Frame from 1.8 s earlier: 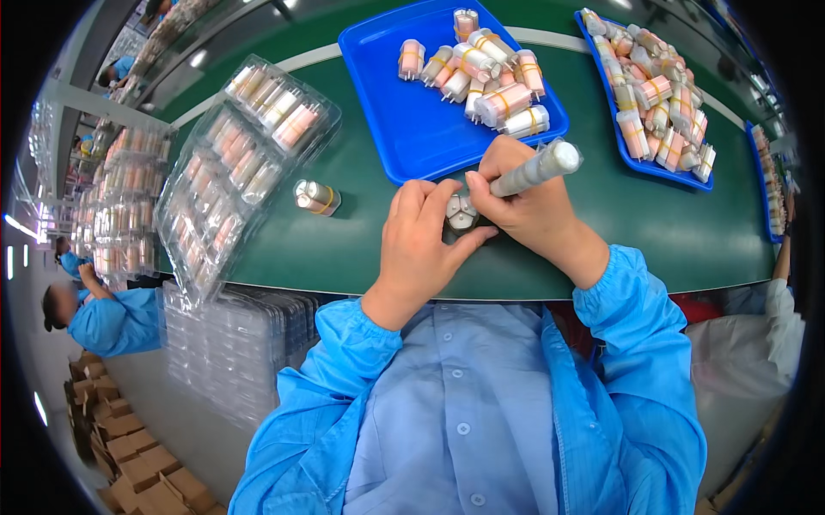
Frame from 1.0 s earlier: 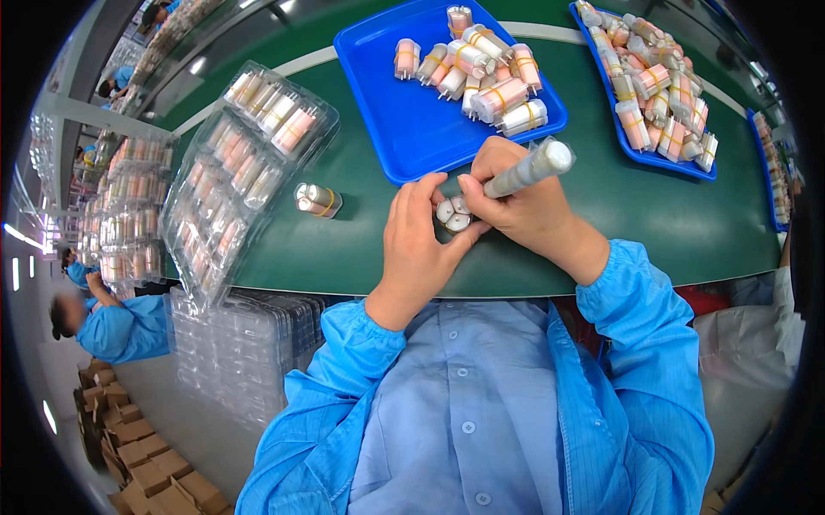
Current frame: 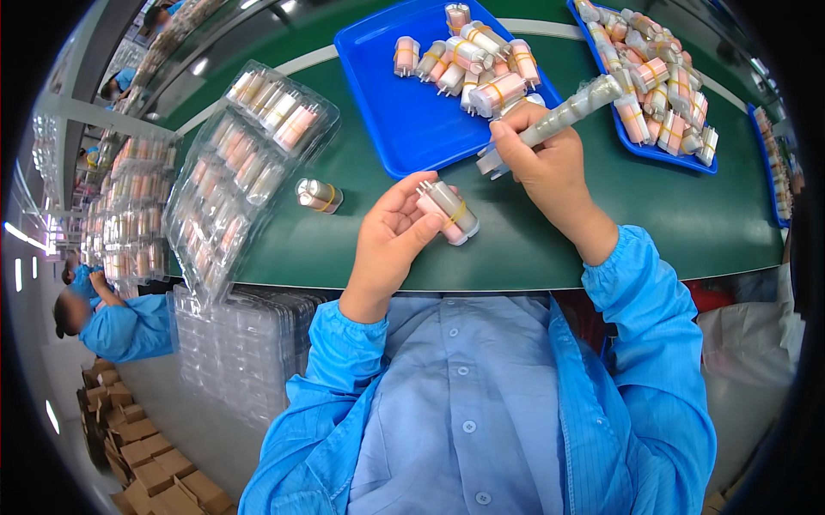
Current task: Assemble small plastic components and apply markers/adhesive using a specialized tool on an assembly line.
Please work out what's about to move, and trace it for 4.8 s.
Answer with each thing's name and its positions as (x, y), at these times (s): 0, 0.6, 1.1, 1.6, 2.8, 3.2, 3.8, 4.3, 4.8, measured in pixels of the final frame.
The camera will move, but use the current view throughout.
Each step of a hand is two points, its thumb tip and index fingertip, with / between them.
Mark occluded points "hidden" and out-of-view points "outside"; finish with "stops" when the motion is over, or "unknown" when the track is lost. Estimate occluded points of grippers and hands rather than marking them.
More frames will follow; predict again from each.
tape-wrapped pen-shaped applicator tool: (552, 125) (554, 142) (552, 147) (546, 151) (567, 148) (551, 153) (535, 159) (550, 152) (531, 154)
rubber-banded bundle of small tubes: (449, 212) (320, 227) (244, 203) hidden (241, 165) stops
rubber-banded bundle of small tubes: (320, 196) (320, 196) (253, 185) stops
rubber-banded bundle of small tubes: (406, 55) (406, 55) (406, 55) (406, 55) (431, 173) (459, 203) stops
left hand: (438, 216)/(435, 173) (339, 218)/(297, 192) (256, 200)/(237, 184) (238, 148)/(234, 127) (445, 181)/(433, 149) (472, 218)/(461, 181) (474, 217)/(459, 183) (465, 222)/(449, 165) (468, 216)/(448, 164)
right hand: (491, 129)/(500, 142) (494, 145)/(505, 156) (496, 149)/(509, 158) (488, 152)/(503, 161) (495, 144)/(512, 152) (478, 158)/(496, 165) (467, 169)/(488, 176) (478, 157)/(497, 169) (469, 165)/(484, 170)

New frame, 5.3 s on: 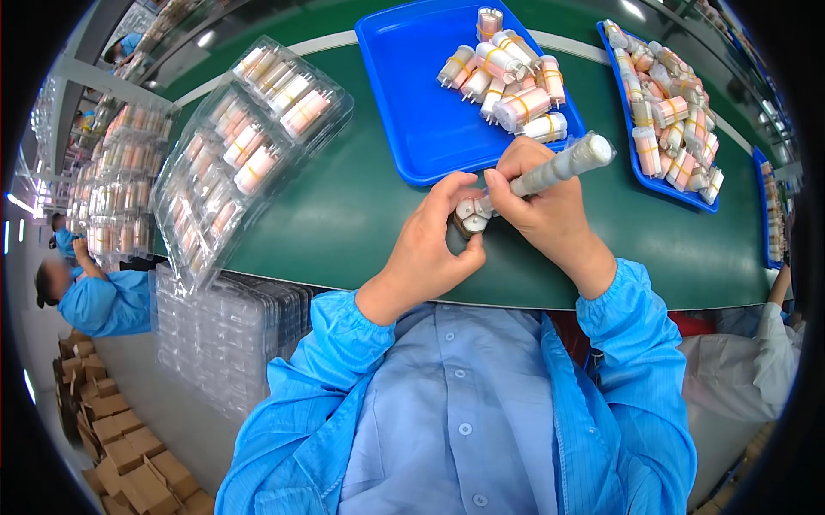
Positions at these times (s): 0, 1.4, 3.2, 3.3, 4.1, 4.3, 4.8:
tape-wrapped pen-shaped applicator tool: (552, 171) (620, 147) (577, 173) (570, 178) (596, 162) (584, 174) (552, 186)
rubber-banded bundle of small tubes: (472, 216) (337, 183) stops
rubber-banded bundle of small tubes: (522, 108) (526, 106) (470, 219) stops
left hand: (474, 237)/(469, 174) (516, 131)/(505, 101) (482, 235)/(470, 189) (474, 242)/(462, 183) (470, 242)/(464, 183) (471, 242)/(466, 182) (480, 242)/(467, 179)
right hand: (484, 177)/(501, 184) (560, 122)/(566, 138) (499, 174)/(516, 188) (495, 178)/(513, 190) (521, 158)/(531, 174) (514, 164)/(528, 180) (485, 187)/(502, 195)

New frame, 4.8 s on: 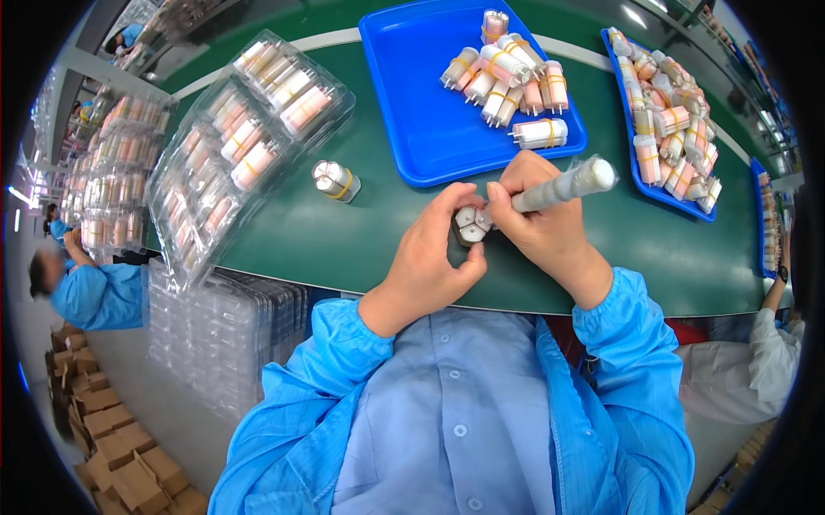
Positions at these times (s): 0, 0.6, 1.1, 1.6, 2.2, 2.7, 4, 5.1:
tape-wrapped pen-shaped applicator tool: (554, 192) (568, 181) (582, 169) (575, 181) (564, 180) (561, 186) (553, 194) (596, 170)
rubber-banded bundle of small tubes: (336, 182) (336, 182) (336, 182) (336, 182) (210, 128) hidden (231, 121) (229, 121)
rubber-banded bundle of small tubes: (472, 224) (467, 223) (461, 222) (323, 216) (216, 144) hidden hidden (219, 107)
rubber-banded bundle of small tubes: (503, 66) (503, 66) (503, 66) (503, 66) (503, 66) (503, 66) (503, 66) (481, 207)
left hand: (479, 245)/(469, 181) (467, 243)/(464, 180) (465, 234)/(454, 189) (329, 227)/(309, 193) (230, 139)/(208, 116) (219, 79)/(209, 67) (233, 90)/(214, 84) (480, 218)/(483, 170)
right hand: (486, 190)/(503, 199) (495, 180)/(511, 192) (513, 157)/(523, 170) (508, 167)/(525, 183) (511, 172)/(524, 182) (502, 174)/(518, 183) (498, 184)/(516, 193) (528, 162)/(537, 175)

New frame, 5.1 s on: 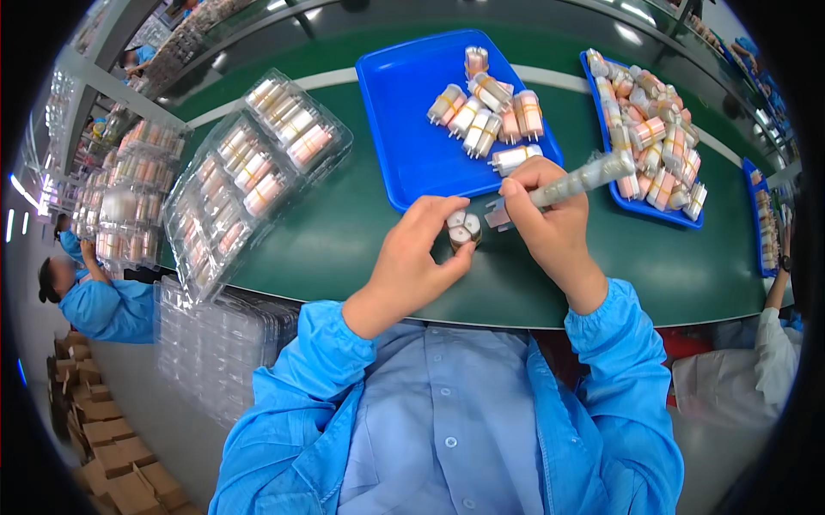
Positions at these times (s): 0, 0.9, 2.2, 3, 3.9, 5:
tape-wrapped pen-shaped applicator tool: (565, 188) (549, 188) (560, 176) (544, 188) (577, 167) (533, 192)
rubber-banded bundle of small tubes: (463, 229) (460, 236) (459, 241) (356, 216) (341, 214) (341, 214)
rubber-banded bundle of small tubes: (481, 133) (481, 133) (481, 133) (481, 133) (461, 146) (465, 232)
left hand: (463, 239)/(463, 196) (467, 252)/(454, 199) (459, 249)/(449, 206) (366, 224)/(343, 193) (460, 159)/(455, 127) (473, 244)/(465, 205)
right hand: (501, 186)/(510, 197) (482, 194)/(500, 205) (495, 179)/(504, 191) (493, 189)/(507, 202) (519, 160)/(527, 174) (476, 199)/(493, 203)

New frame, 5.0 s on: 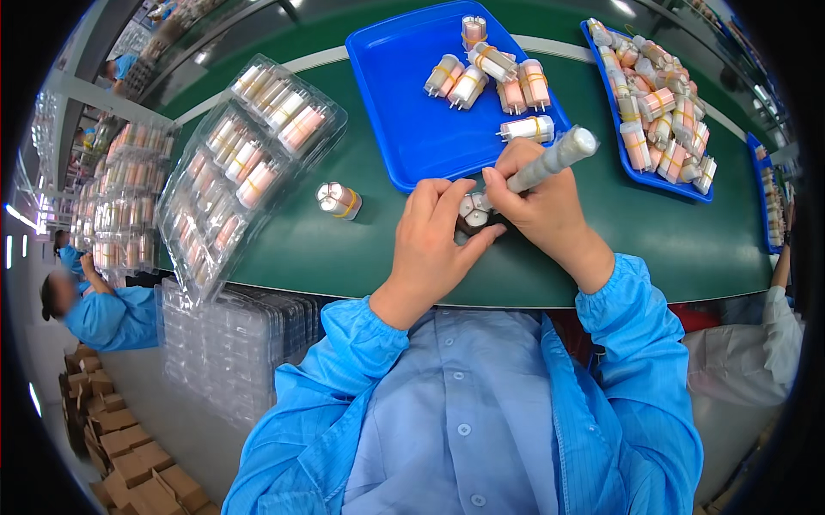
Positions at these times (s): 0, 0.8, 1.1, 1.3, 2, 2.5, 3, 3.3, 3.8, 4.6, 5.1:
tape-wrapped pen-shaped applicator tool: (544, 166) (545, 175) (554, 161) (556, 163) (535, 165) (568, 148) (564, 160) (565, 156) (565, 157) (561, 164) (553, 182)
rubber-banded bundle of small tubes: (473, 211) (471, 218) (466, 215) (464, 216) (464, 213) (453, 217) (338, 236) (337, 240) (340, 207) hidden hidden
left hand: (481, 223)/(472, 183) (474, 236)/(464, 168) (471, 223)/(453, 167) (470, 233)/(456, 168) (468, 228)/(452, 177) (438, 216)/(440, 174) (343, 236)/(320, 215) (327, 231)/(325, 211) (360, 199)/(333, 171) (207, 206)/(193, 188) (240, 201)/(212, 190)
right hand: (483, 176)/(501, 179) (481, 180)/(499, 184) (489, 169)/(505, 176) (489, 169)/(505, 176) (476, 175)/(491, 179) (505, 146)/(512, 157) (499, 155)/(514, 168) (507, 152)/(521, 166) (511, 158)/(523, 168) (509, 162)/(522, 173) (492, 177)/(508, 185)

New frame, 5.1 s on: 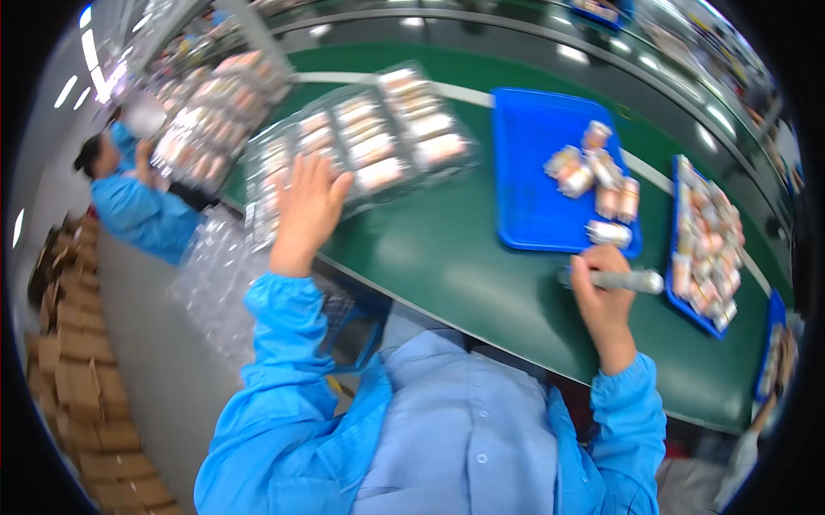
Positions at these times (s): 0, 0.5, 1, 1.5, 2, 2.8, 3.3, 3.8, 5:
tape-wrapped pen-shaped applicator tool: (616, 279) (601, 271) (634, 273) (607, 275) (600, 265) (607, 266) (621, 264) (605, 261) (649, 259)
rubber-banded bundle of small tubes: (563, 164) (564, 162) (542, 255) (527, 273) (528, 275) (537, 282) (535, 278) (535, 281) (444, 211)
left hand: (348, 179)/(323, 155) (557, 164)/(546, 150) (545, 262)/(552, 230) (530, 289)/(538, 259) (531, 287)/(539, 256) (535, 299)/(548, 249) (531, 293)/(544, 244) (537, 296)/(544, 259) (572, 205)/(573, 189)
right hand: (574, 259)/(583, 270) (563, 258)/(574, 266) (590, 250)/(598, 264) (558, 256)/(569, 269) (553, 251)/(564, 263) (562, 254)/(572, 265) (571, 249)/(580, 262) (559, 255)/(568, 265) (612, 234)/(611, 247)

